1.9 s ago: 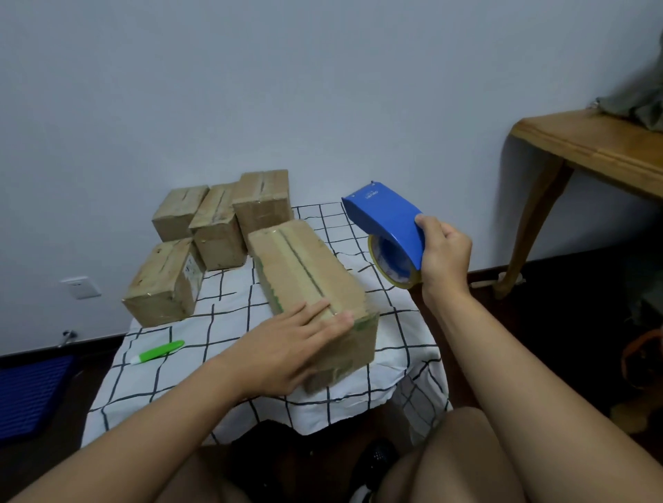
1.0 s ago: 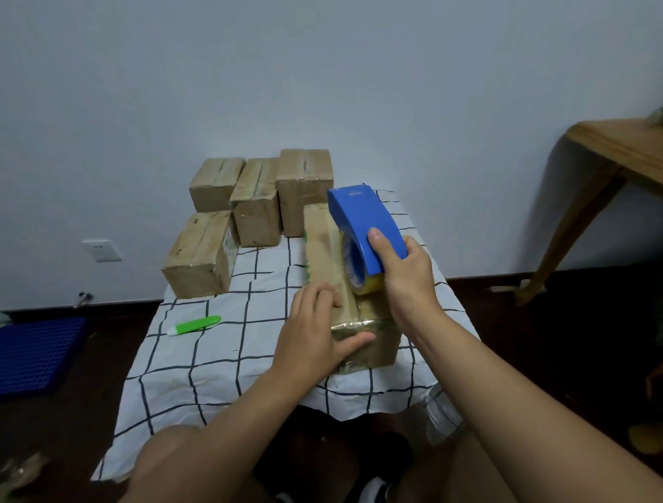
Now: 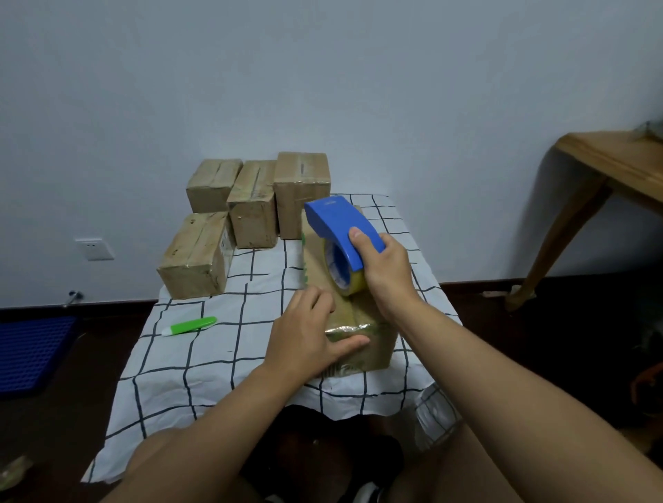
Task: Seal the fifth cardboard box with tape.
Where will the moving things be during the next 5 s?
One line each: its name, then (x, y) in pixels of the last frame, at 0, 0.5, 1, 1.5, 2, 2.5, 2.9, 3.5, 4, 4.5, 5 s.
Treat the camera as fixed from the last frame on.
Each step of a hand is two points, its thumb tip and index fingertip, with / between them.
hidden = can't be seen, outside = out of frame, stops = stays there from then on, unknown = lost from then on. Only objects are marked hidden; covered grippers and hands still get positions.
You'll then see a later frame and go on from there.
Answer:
blue tape dispenser with clear tape roll: (341, 239) (323, 186) (345, 261) (425, 264) (416, 284) (394, 293) (396, 287) (395, 282) (435, 276) (451, 276) (444, 275)
long cardboard box with green markings: (342, 298) (345, 282) (342, 317) (347, 286) (344, 270) stops
left hand: (369, 336)/(329, 313) (367, 335)/(329, 312) (371, 350)/(331, 316) (350, 338)/(329, 293) (310, 269)/(321, 261) (320, 254)/(332, 266) (331, 269)/(337, 266) (327, 281)/(330, 273) (293, 268)/(297, 269) (311, 286)/(308, 276) (312, 291)/(306, 286)
right hand: (353, 228)/(360, 250) (332, 173)/(335, 191) (357, 248)/(365, 273) (448, 261)/(442, 267) (441, 270)/(427, 276) (420, 277)/(418, 289) (421, 274)/(416, 285) (419, 266)/(418, 279) (442, 246)/(463, 268) (451, 247)/(475, 265) (441, 247)/(468, 264)

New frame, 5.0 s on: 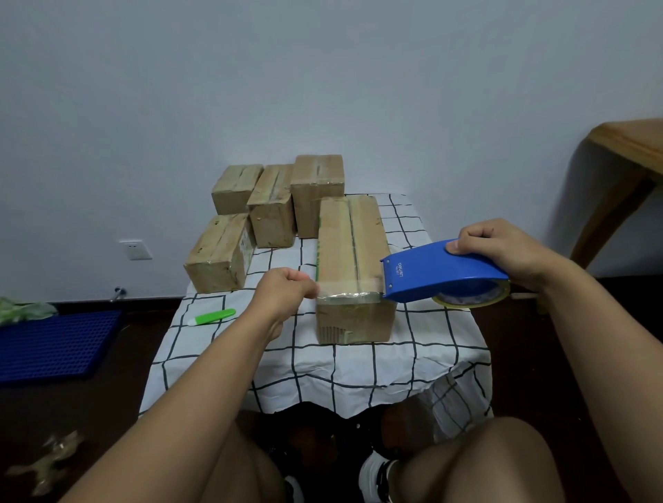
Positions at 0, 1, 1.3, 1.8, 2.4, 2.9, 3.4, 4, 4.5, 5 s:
blue tape dispenser with clear tape roll: (445, 273) (440, 281) (441, 283) (442, 285) (468, 286) (462, 292) (450, 285) (448, 284) (446, 277) (429, 246)
left hand: (318, 287)/(312, 283) (317, 288)/(308, 271) (374, 313)/(370, 290) (389, 324)/(369, 291) (374, 313)/(367, 294) (382, 314)/(382, 284) (369, 316)/(388, 280) (369, 316)/(392, 279) (373, 320)/(393, 281) (379, 308)/(387, 278)
right hand: (443, 245)/(469, 261) (439, 255)/(464, 270) (442, 257)/(467, 272) (442, 260)/(466, 275) (471, 261)/(494, 276) (460, 268)/(483, 280) (435, 259)/(467, 270) (425, 251)/(449, 259) (448, 258)/(475, 266) (449, 227)/(456, 248)

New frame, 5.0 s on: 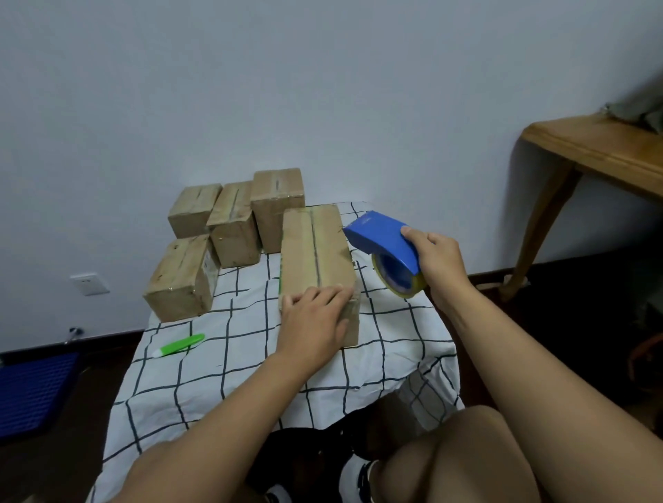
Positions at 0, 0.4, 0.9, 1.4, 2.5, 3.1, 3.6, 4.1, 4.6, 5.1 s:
blue tape dispenser with clear tape roll: (386, 249) (377, 239) (348, 236) (351, 235) (348, 235) (342, 235) (328, 233) (332, 235) (326, 223) (309, 239)
long cardboard box with green markings: (317, 272) (318, 272) (317, 271) (319, 272) (317, 272) (317, 276) (315, 278) (316, 279) (317, 279) (316, 289)
left hand: (346, 315)/(350, 285) (344, 317)/(350, 289) (349, 313)/(349, 291) (360, 304)/(350, 295) (344, 314)/(359, 303) (317, 297)/(315, 290) (309, 309)/(303, 294) (324, 308)/(308, 301) (320, 310)/(306, 298) (329, 307)/(307, 300)
right hand: (402, 229)/(411, 249) (386, 234)/(386, 244) (364, 233)/(360, 217) (364, 232)/(358, 219) (358, 236)/(355, 221) (364, 238)/(354, 222) (342, 257)/(337, 225) (347, 255)/(345, 220) (346, 245)/(350, 207) (325, 259)/(330, 224)

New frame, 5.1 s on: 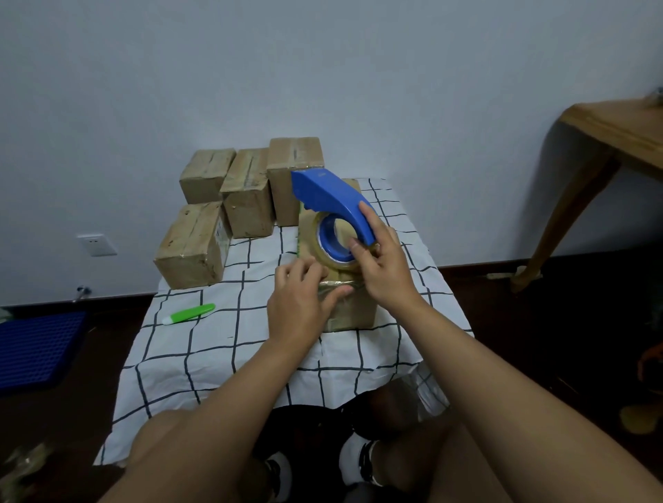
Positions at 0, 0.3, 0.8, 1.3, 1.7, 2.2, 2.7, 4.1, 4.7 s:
blue tape dispenser with clear tape roll: (335, 214) (330, 215) (331, 214) (330, 215) (329, 215) (330, 215) (330, 215) (369, 201) (418, 183)
left hand: (350, 287)/(325, 278) (320, 283)/(323, 267) (303, 292)/(296, 270) (296, 296)/(292, 296) (291, 284)/(290, 290) (303, 297)/(295, 279) (316, 305)/(297, 272) (361, 271)/(311, 233) (347, 292)/(337, 264)
right hand: (349, 237)/(359, 198) (349, 237)/(359, 199) (348, 237)/(358, 200) (347, 238)/(357, 200) (347, 238)/(358, 201) (348, 240)/(358, 202) (347, 239)/(357, 201) (373, 229)/(393, 185) (419, 215)/(448, 178)

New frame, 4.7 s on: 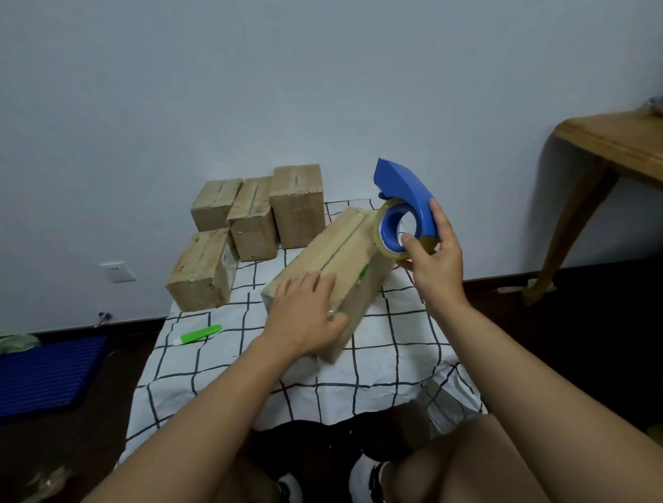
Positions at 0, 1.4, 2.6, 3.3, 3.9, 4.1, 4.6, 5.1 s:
blue tape dispenser with clear tape roll: (403, 205) (433, 205) (372, 219) (356, 245) (361, 263) (366, 264) (386, 280) (405, 282)
long cardboard box with green markings: (334, 275) (328, 290) (337, 262) stops
left hand: (340, 310)/(332, 283) (427, 317)/(390, 278) (320, 245)/(321, 237) (298, 234)/(300, 239) (304, 253)/(312, 251) (305, 250)/(313, 246) (303, 257)/(311, 251) (285, 258)/(293, 253)
right hand: (405, 234)/(430, 199) (438, 233)/(464, 196) (388, 243)/(407, 195) (383, 272)/(379, 225) (385, 251)/(382, 265) (389, 254)/(389, 266) (408, 277)/(411, 286) (402, 261)/(431, 281)

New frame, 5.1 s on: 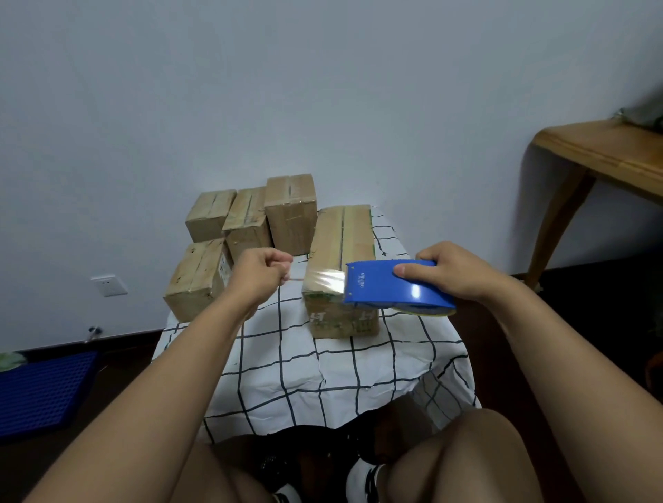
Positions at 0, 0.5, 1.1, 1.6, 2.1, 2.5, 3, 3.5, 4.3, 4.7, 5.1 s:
blue tape dispenser with clear tape roll: (400, 286) (419, 270) (426, 268) (423, 269) (424, 277) (424, 284) (423, 285) (428, 288) (436, 288) (448, 288) (448, 292)
long cardboard box with green markings: (340, 270) (340, 270) (340, 270) (340, 270) (340, 270) (340, 270) (340, 270) (345, 261) (354, 263) stops
left hand: (282, 267)/(290, 262) (286, 274)/(295, 274) (306, 283)/(298, 279) (306, 288)/(301, 286) (309, 293)/(305, 293) (310, 290)/(299, 294) (305, 287)/(294, 301) (359, 309)/(358, 280) (369, 314)/(376, 276) (365, 313)/(374, 277) (372, 316)/(377, 279)
right hand: (397, 266)/(424, 285) (403, 248)/(439, 258) (410, 240)/(436, 258) (404, 239)/(428, 259) (407, 248)/(426, 267) (411, 256)/(427, 276) (409, 258)/(425, 277) (413, 259)/(429, 279) (427, 260)/(438, 282) (441, 263)/(449, 283) (433, 267)/(459, 284)

